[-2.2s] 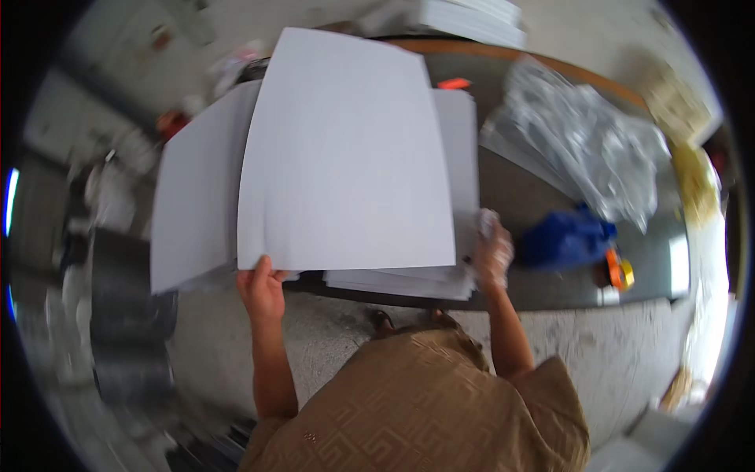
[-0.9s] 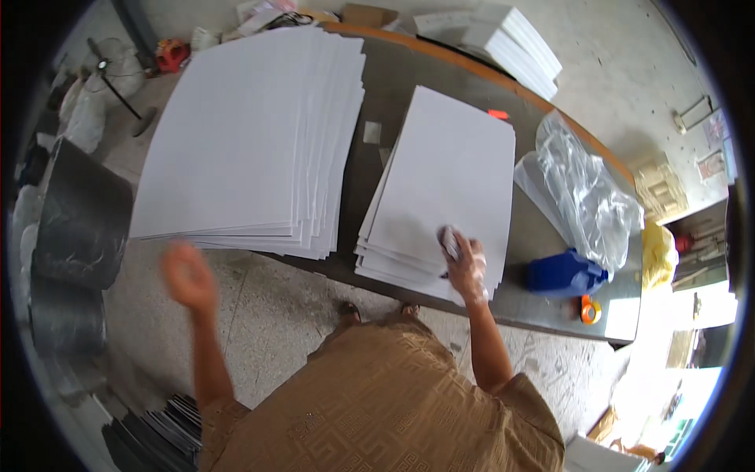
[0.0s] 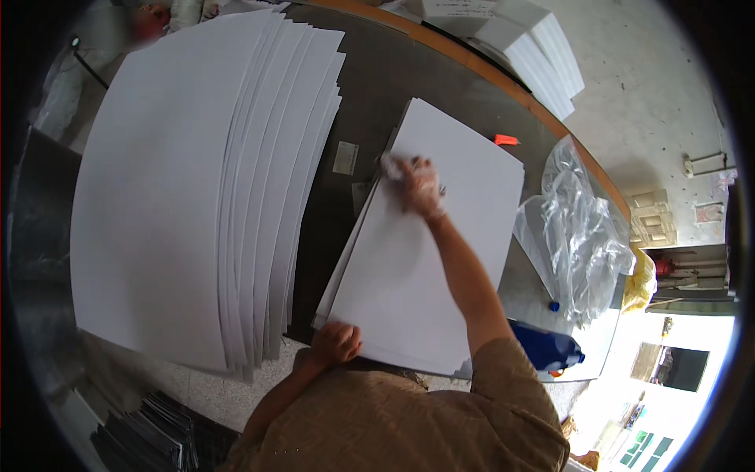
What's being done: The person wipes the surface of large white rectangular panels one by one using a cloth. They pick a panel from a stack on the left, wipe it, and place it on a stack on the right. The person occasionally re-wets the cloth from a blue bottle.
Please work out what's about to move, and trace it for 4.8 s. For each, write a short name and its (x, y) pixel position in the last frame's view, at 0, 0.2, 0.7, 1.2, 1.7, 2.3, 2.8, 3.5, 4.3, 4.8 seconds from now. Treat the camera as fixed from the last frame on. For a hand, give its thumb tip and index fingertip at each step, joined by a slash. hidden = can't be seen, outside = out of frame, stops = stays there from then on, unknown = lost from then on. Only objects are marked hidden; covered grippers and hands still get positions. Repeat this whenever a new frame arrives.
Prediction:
crumpled white wiping cloth: (395, 169) (422, 103) (388, 319) (457, 138) (432, 292) (498, 147) (488, 243) (470, 316) (463, 313) (499, 328)
large white rectangular panel: (427, 230) (427, 230) (427, 230) (427, 230) (427, 230) (427, 230) (427, 230) (427, 230) (461, 210) (373, 187)
left hand: (360, 342)/(359, 331) (357, 345)/(355, 338) (357, 336)/(356, 326) (352, 344)/(352, 336) (353, 337)/(352, 326) (346, 343)/(345, 335) (347, 333)/(347, 321) (349, 303)/(333, 285) (430, 324)/(428, 306) (303, 365)/(297, 330)
right hand: (403, 197)/(395, 157) (424, 119)/(426, 95) (389, 334)/(387, 313) (449, 150)/(453, 134) (428, 303)/(436, 282) (495, 157)/(498, 142) (483, 251)/(495, 240) (461, 319)/(478, 311) (454, 320)/(468, 307) (489, 331)/(503, 317)

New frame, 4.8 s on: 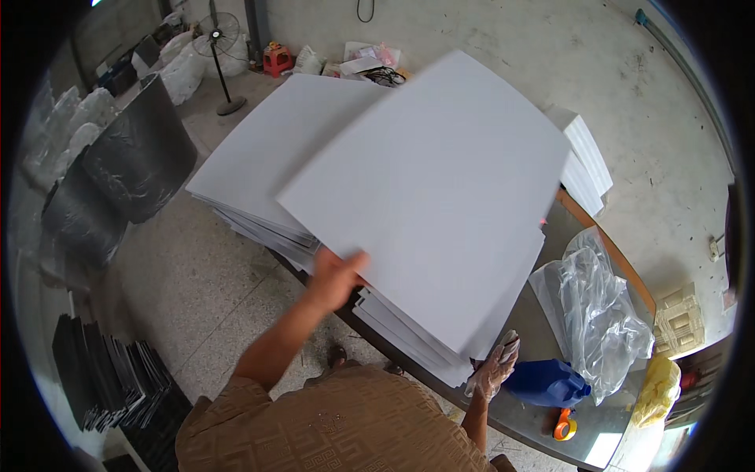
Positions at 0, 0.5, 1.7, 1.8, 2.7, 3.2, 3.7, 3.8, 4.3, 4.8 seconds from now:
crumpled white wiping cloth: (508, 347) (471, 320) (405, 281) (402, 271) (478, 178) (405, 316) (498, 202) (501, 196) (431, 343) (525, 225)
large white rectangular panel: (431, 195) (291, 139) (290, 152) stops
left hand: (364, 252)/(368, 236) (226, 194)/(229, 194) (361, 332)/(364, 316) (381, 331)/(386, 310) (382, 338)/(384, 323) (385, 330)/(387, 312) (381, 338)/(382, 320) (380, 338)/(381, 321) (384, 326)/(386, 308) (375, 335)/(376, 316)
right hand: (498, 347)/(513, 339) (465, 323)/(478, 314) (402, 292)/(410, 271) (400, 283)/(406, 262) (475, 181)/(482, 176) (404, 328)/(404, 307) (493, 206)/(501, 199) (497, 202)/(504, 194) (428, 351)/(433, 334) (525, 230)/(530, 222)

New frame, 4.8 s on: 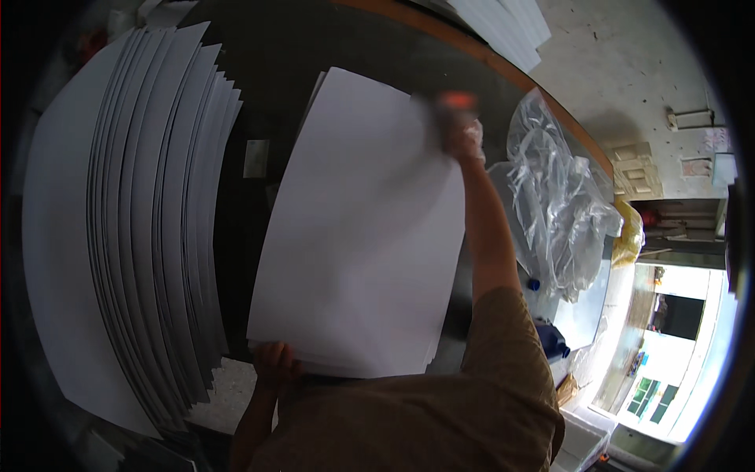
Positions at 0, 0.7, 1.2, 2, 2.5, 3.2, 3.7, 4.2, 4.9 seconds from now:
crumpled white wiping cloth: (444, 113) (402, 311) (434, 317) (414, 308) (414, 308) (460, 312) (403, 266) (384, 266) (352, 264)
large white rectangular panel: (363, 218) (363, 218) (363, 218) (366, 234) (368, 235) (94, 354) (66, 285) (68, 248) (68, 270)
left hand: (301, 362)/(289, 344) (300, 350)/(287, 330) (274, 312)/(254, 294) (270, 327)/(242, 317) (278, 337)/(269, 319) (103, 421)/(88, 397) (71, 347)/(72, 344) (64, 309)/(65, 321) (90, 400)/(84, 394)
right hand: (445, 120)/(450, 107) (404, 321)/(406, 305) (425, 322)/(441, 311) (407, 318)/(423, 303) (409, 320)/(420, 304) (450, 318)/(468, 298) (398, 281)/(403, 245) (334, 270)/(323, 243) (350, 281)/(355, 256)

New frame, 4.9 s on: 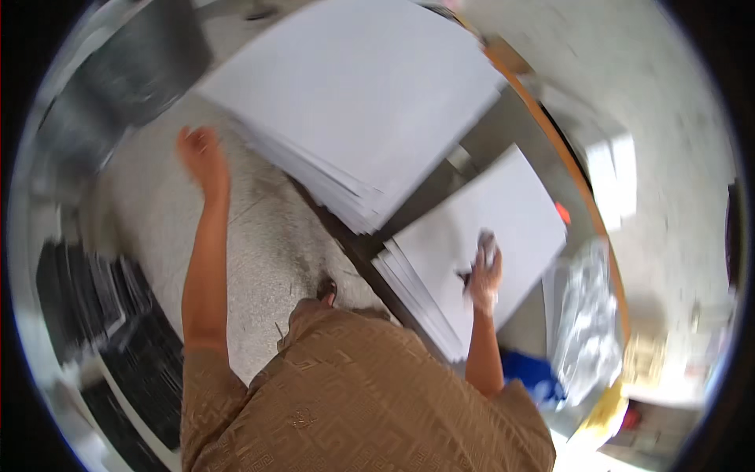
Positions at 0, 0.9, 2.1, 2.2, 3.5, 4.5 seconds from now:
crumpled white wiping cloth: (486, 247) (414, 242) (426, 289) (423, 293) (482, 276) (451, 342)
left hand: (204, 132)/(196, 127) (397, 305)/(407, 287) (396, 299)/(403, 289) (395, 299)/(403, 289) (390, 294)/(396, 286) (401, 289)/(407, 278)
right hand: (478, 256)/(490, 244) (414, 256)/(420, 234) (428, 289)/(439, 270) (424, 297)/(433, 279) (481, 281)/(488, 269) (443, 347)/(461, 338)

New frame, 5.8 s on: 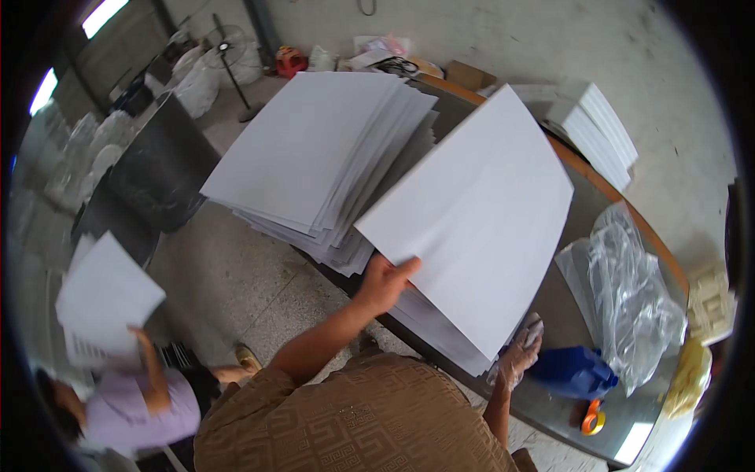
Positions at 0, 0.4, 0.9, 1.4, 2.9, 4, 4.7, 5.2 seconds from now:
crumpled white wiping cloth: (530, 332) (524, 311) (496, 299) (466, 281) (491, 166) (498, 205) (459, 332) (550, 204)
large white rectangular panel: (478, 218) (290, 105) (294, 150) (296, 141) stops
left hand: (411, 261)/(411, 247) (220, 183)/(219, 172) (222, 187)/(224, 185) (297, 258)/(294, 256) (405, 326)/(408, 310) (405, 319)/(407, 305) (406, 311)/(409, 295) (401, 317)/(401, 303)
right hand: (524, 328)/(537, 326) (516, 311)/(528, 304) (489, 302)/(503, 292) (465, 288)/(474, 269) (488, 174)/(492, 163) (497, 212)/(500, 205) (454, 342)/(463, 319) (547, 210)/(549, 201)

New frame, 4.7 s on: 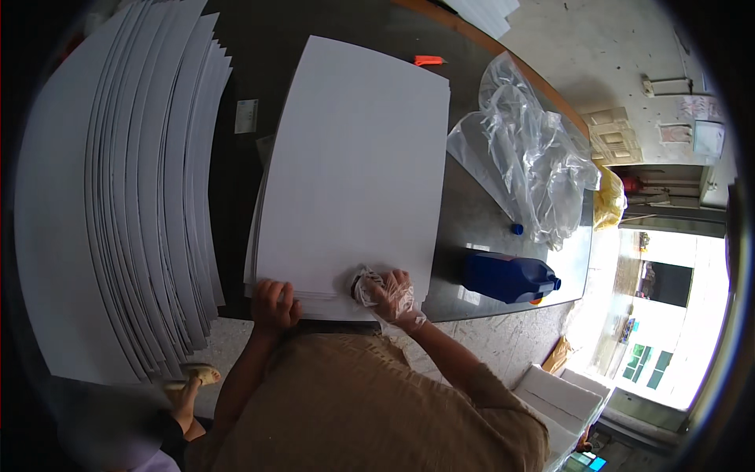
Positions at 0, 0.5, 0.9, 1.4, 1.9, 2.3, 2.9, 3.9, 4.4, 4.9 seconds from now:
crumpled white wiping cloth: (367, 287) (422, 76) (423, 133) (423, 307) (409, 256) (407, 257) (448, 270) (387, 250) (338, 205) (261, 264)
large white rectangular panel: (356, 165) (356, 165) (356, 165) (356, 165) (356, 165) (353, 153) (69, 172) (51, 286) stops
left hand: (298, 301)/(290, 285) (296, 309)/(286, 295) (294, 306)/(285, 290) (293, 293)/(283, 278) (276, 259)/(254, 249) (307, 272)/(308, 265) (85, 389)/(70, 364) (173, 368)/(171, 366) (297, 304)/(294, 282) (301, 308)/(292, 291)
right hand: (366, 296)/(364, 274) (418, 84)/(420, 72) (415, 142)/(427, 132) (415, 310)/(425, 300) (404, 267)/(417, 248) (402, 265)/(417, 251) (443, 275)/(448, 256) (388, 260)/(394, 241) (329, 221)/(335, 195) (275, 278)/(267, 255)

